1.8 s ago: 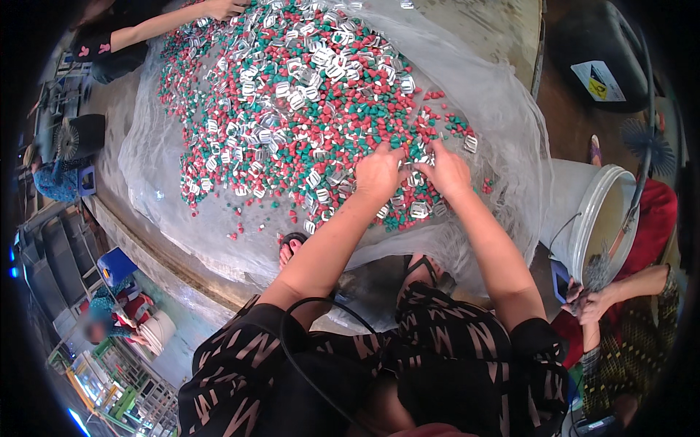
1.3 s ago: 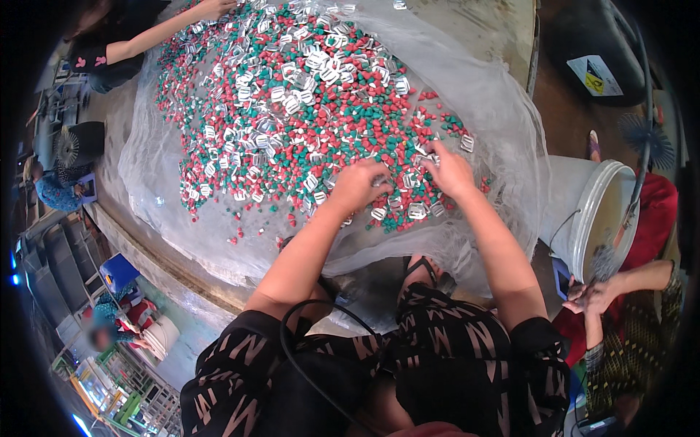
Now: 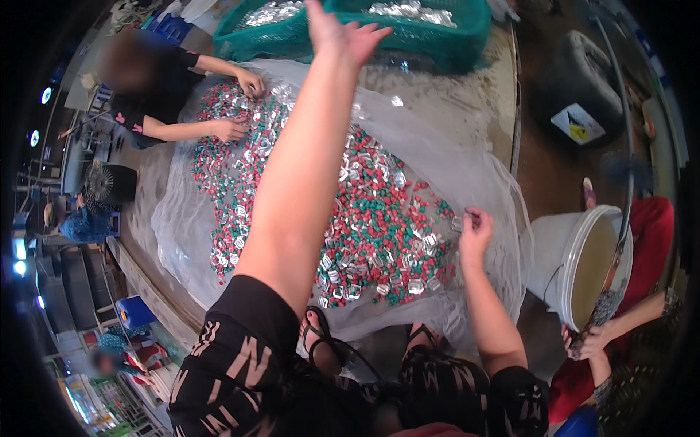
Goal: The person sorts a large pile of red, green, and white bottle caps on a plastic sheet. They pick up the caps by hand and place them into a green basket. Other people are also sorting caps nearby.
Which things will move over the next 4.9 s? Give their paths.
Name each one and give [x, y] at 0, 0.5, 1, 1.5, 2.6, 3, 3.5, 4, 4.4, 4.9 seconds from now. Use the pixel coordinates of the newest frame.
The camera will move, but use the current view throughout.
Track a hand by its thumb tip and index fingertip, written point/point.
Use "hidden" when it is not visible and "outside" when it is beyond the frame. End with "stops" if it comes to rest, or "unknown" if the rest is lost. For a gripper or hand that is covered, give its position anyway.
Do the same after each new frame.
handful of silver metal buckles: hidden hidden hidden hidden hidden [381, 268] [360, 266] [383, 285] [387, 289] [428, 273]
left hand: [319, 8]/[339, 14] [416, 237]/[415, 228] [411, 216]/[409, 209] [411, 244]/[418, 232] [405, 263]/[403, 254] [393, 278]/[392, 270] [367, 259]/[358, 263] [378, 296]/[384, 284] [388, 293]/[391, 284] [415, 276]/[416, 269]
right hand: [463, 215]/[465, 210] [434, 238]/[442, 224] [450, 227]/[456, 214] [433, 255]/[436, 243] [429, 237]/[432, 237] [432, 244]/[435, 243] [430, 245]/[422, 241] [423, 269]/[431, 262] [433, 286]/[439, 280] [444, 268]/[435, 252]

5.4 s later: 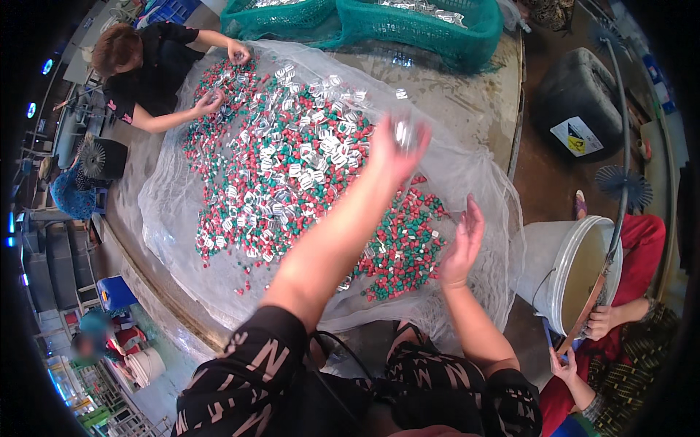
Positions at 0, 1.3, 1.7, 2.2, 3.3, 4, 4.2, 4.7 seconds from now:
handful of silver metal buckles: hidden hidden [272, 261] [277, 267] hidden [347, 253] [343, 252] [334, 247]
left hand: [380, 109]/[404, 107] [307, 297]/[308, 286] [277, 265]/[278, 260] [284, 277]/[283, 277] [390, 279]/[389, 273] [354, 249]/[356, 242] [373, 263]/[368, 243] [326, 224]/[339, 237]
right hand: [456, 227]/[467, 200] [398, 263]/[397, 248] [401, 226]/[406, 218] [427, 226]/[429, 223] [399, 233]/[399, 227] [402, 242]/[407, 234] [403, 255]/[403, 247] [427, 200]/[430, 198]

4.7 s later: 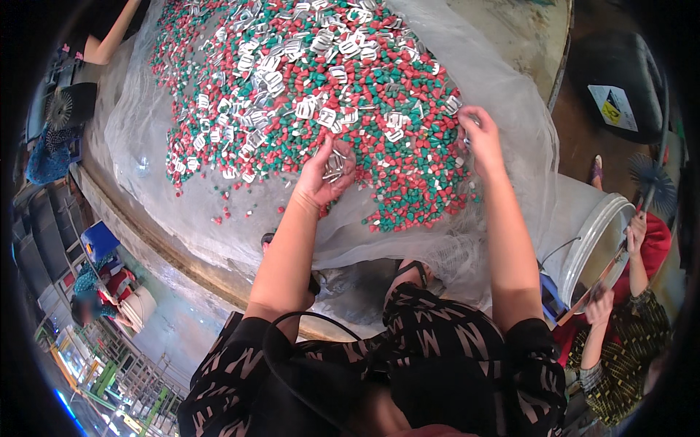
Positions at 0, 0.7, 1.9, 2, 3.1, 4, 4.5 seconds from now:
handful of silver metal buckles: [336, 166] [358, 123] hidden hidden hidden hidden hidden
pile of red, green and silver pieces: [312, 98] [312, 98] [312, 98] [312, 98] [312, 98] [296, 101] [293, 88]
left hand: [326, 135]/[344, 153] [375, 127]/[374, 120] unknown
right hand: [456, 120]/[459, 119] [435, 111]/[434, 103] [455, 165]/[472, 138] [451, 168]/[469, 141] [461, 156]/[474, 129] [392, 212]/[375, 181] [377, 188]/[408, 162]

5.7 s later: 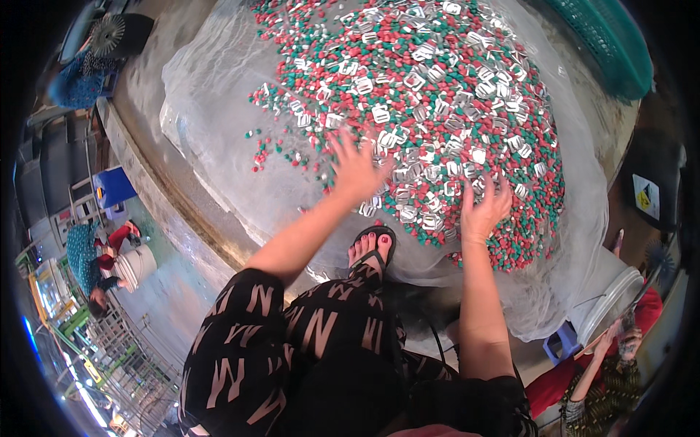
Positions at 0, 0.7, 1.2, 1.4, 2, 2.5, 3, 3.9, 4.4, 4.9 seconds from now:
handful of silver metal buckles: hidden hidden [426, 105] [411, 100] [438, 107] [432, 108] [474, 150] [506, 131] [490, 133] [467, 130]
left hand: [381, 153]/[359, 129] [379, 117]/[372, 102] [438, 118]/[436, 108] [444, 84]/[446, 82] [439, 117]/[436, 103] [432, 122]/[433, 107] [475, 156]/[470, 146] [530, 138]/[531, 130] [516, 132]/[515, 134] [476, 138]/[475, 133]
right hand: [469, 184]/[488, 173] [457, 171]/[465, 167] [453, 138]/[461, 126] [456, 138]/[467, 137] [467, 115]/[477, 114] [496, 124]/[504, 127] [524, 148]/[535, 149] [531, 175]/[538, 182] [509, 202]/[522, 200] [491, 178]/[498, 183]

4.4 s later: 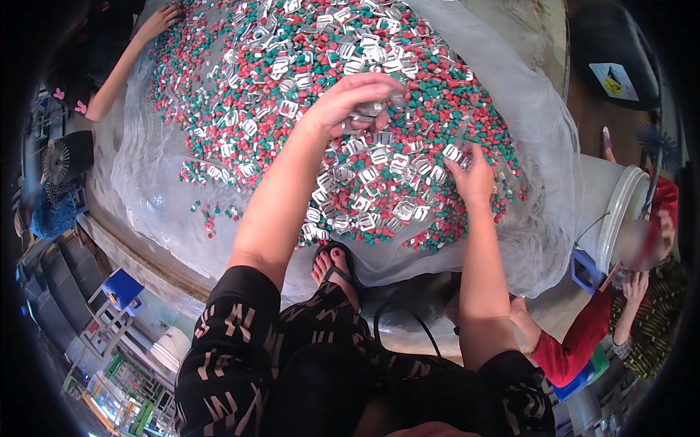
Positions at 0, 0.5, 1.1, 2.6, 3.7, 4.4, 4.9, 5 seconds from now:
handful of silver metal buckles: [369, 110] [348, 120] [384, 144] hidden hidden hidden hidden hidden
handful of silver metal buckles: hidden hidden hidden [376, 153] [350, 143] [338, 154] [362, 179] [353, 169]
left hand: [394, 93]/[401, 95] [360, 123]/[359, 118] [374, 118]/[393, 115] [382, 167]/[369, 152] [355, 154]/[348, 144] [352, 167]/[347, 160] [367, 192]/[364, 177] [364, 185]/[357, 169]
right hand: [451, 160]/[466, 151] [414, 148]/[428, 147] [380, 154]/[391, 137] [440, 174]/[455, 163] [438, 156]/[441, 157] [443, 163]/[446, 167] [416, 176]/[427, 172] [413, 180]/[423, 176]

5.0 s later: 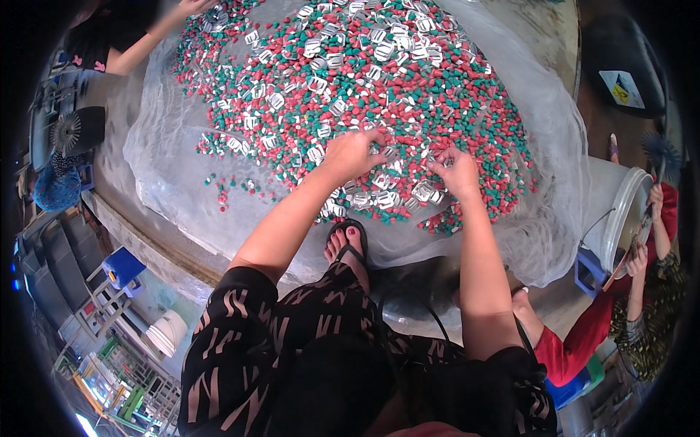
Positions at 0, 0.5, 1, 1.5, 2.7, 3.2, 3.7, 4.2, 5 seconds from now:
handful of silver metal buckles: [376, 149] [384, 148] [397, 162] [412, 177] [424, 169] [416, 123] outside hidden hidden
left hand: [385, 165]/[380, 149] [382, 157]/[379, 149] [416, 194]/[422, 183] [411, 191]/[418, 180] [425, 168]/[436, 165] [409, 106]/[432, 106] outside outside [358, 171]/[354, 152]
right hand: [431, 166]/[441, 163] [470, 155]/[477, 160] [468, 169]/[473, 166] [453, 186]/[461, 177] [499, 155]/[495, 148] [409, 136]/[431, 110] [539, 145]/[553, 136] [509, 146]/[518, 139] [379, 189]/[382, 176]

